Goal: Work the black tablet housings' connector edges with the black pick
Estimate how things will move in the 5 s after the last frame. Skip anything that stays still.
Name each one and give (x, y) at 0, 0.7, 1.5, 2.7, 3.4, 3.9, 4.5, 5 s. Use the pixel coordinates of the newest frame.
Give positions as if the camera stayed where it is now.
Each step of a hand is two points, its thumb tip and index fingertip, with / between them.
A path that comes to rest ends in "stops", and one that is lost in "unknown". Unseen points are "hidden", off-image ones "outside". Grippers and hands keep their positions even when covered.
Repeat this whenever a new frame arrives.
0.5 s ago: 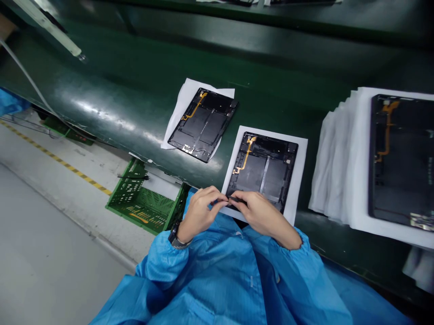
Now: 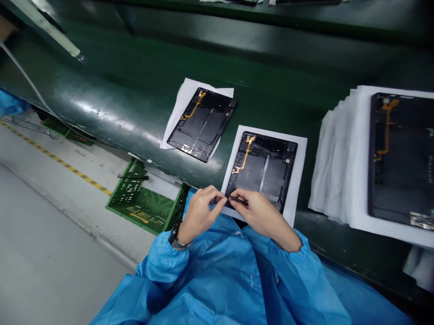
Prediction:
black pick: (237, 200) (230, 197) (227, 197) (232, 198) stops
left hand: (224, 198)/(225, 203) (217, 193)/(219, 196) (219, 198)/(222, 199) (223, 196)/(222, 200) stops

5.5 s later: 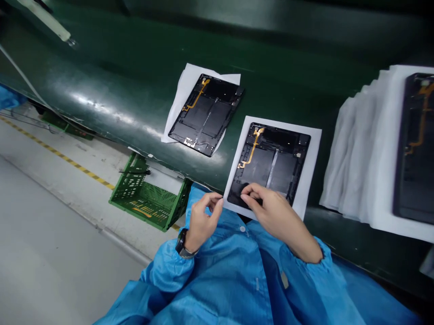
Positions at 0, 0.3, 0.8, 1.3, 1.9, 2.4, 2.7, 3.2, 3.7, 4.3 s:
black pick: (256, 200) (248, 203) (248, 202) (247, 202) (247, 201) (270, 197) (288, 203) (261, 208) (262, 209) (269, 206)
left hand: (222, 201)/(222, 198) (232, 205)/(228, 191) (233, 205)/(231, 189) (234, 205)/(230, 190) (233, 205)/(230, 190) (233, 206)/(229, 189) (231, 205)/(229, 189) (230, 203)/(229, 189) stops
right hand: (243, 194)/(242, 199) (237, 198)/(239, 199) (235, 197)/(238, 200) (235, 197)/(238, 202) (235, 197)/(237, 201) (255, 192)/(257, 196) (275, 189)/(261, 203) (246, 200)/(243, 202) (245, 199)/(242, 202) (251, 198)/(248, 202)

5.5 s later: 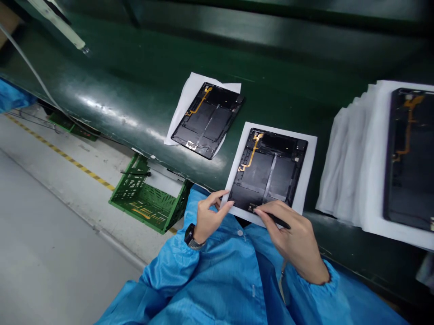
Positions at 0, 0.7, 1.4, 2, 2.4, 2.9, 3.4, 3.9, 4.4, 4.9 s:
black pick: (275, 218) (281, 216) (277, 219) (286, 219) (281, 223) (280, 220) (276, 217) (278, 219) (282, 224) (277, 233)
left hand: (232, 202)/(228, 191) (232, 202)/(228, 191) (232, 201)/(229, 191) (231, 202)/(228, 192) (232, 201)/(228, 191) (231, 201)/(228, 192) (230, 207)/(237, 200) stops
right hand: (257, 211)/(254, 213) (262, 209)/(260, 211) (260, 213)/(256, 213) (266, 212)/(263, 214) (262, 214)/(257, 214) (261, 212)/(256, 213) (258, 210)/(253, 212) (259, 211)/(255, 211) (262, 215)/(258, 215) (257, 221)/(253, 220)

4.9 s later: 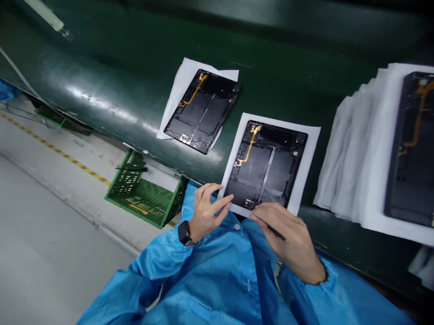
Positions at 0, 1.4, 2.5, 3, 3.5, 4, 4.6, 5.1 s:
black pick: (273, 230) (265, 216) (280, 221) (279, 221) (280, 218) (271, 236) (271, 236) (276, 232)
left hand: (226, 202)/(232, 197) (223, 202)/(231, 197) (224, 203)/(231, 197) (229, 205)/(236, 198) (233, 206)/(241, 200) stops
right hand: (253, 218)/(249, 218) (249, 208)/(243, 207) (261, 212)/(259, 212) (260, 212)/(257, 211) (258, 210)/(257, 210) (254, 219)/(249, 218) (254, 220)/(248, 215) (258, 219)/(253, 216)

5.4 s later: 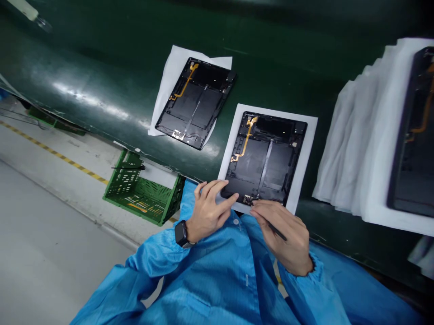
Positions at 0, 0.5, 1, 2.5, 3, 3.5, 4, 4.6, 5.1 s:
black pick: (274, 228) (273, 228) (273, 228) (275, 229) (334, 252) outside outside outside (248, 198)
black tablet housing with white foam liner: (264, 160) (264, 160) (264, 160) (265, 173) (261, 180) hidden outside outside outside
white foam sheet: (191, 97) (191, 97) (191, 97) (191, 97) (191, 97) (191, 97) (191, 97) (191, 97) (175, 88)
left hand: (227, 204)/(238, 196) (227, 204)/(238, 196) (227, 204)/(238, 196) (270, 109)/(264, 103) (263, 111)/(255, 115) unknown
right hand: (255, 215)/(249, 212) (255, 215)/(247, 212) (254, 215)/(248, 212) (265, 212)/(254, 236) unknown

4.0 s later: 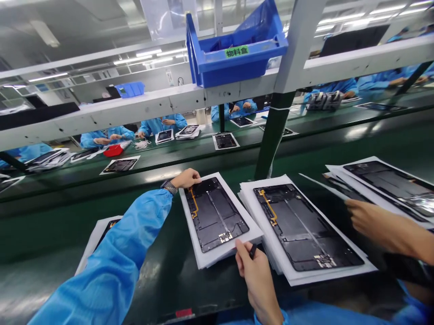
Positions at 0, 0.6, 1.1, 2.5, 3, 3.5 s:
black pick: (253, 251) (250, 266) (148, 312) hidden hidden (184, 297)
black tablet housing: (108, 231) (108, 231) (108, 231) hidden hidden outside
white foam sheet: (96, 242) (96, 242) (91, 258) (129, 304) (133, 292) (146, 284)
left hand: (203, 181)/(200, 181) (192, 182)/(190, 181) (112, 218)/(110, 215) (135, 257)/(140, 255) (128, 259)/(127, 252) (181, 229)/(181, 225)
right hand: (235, 238)/(241, 260) (230, 254)/(233, 268) (135, 288)/(138, 300) unknown

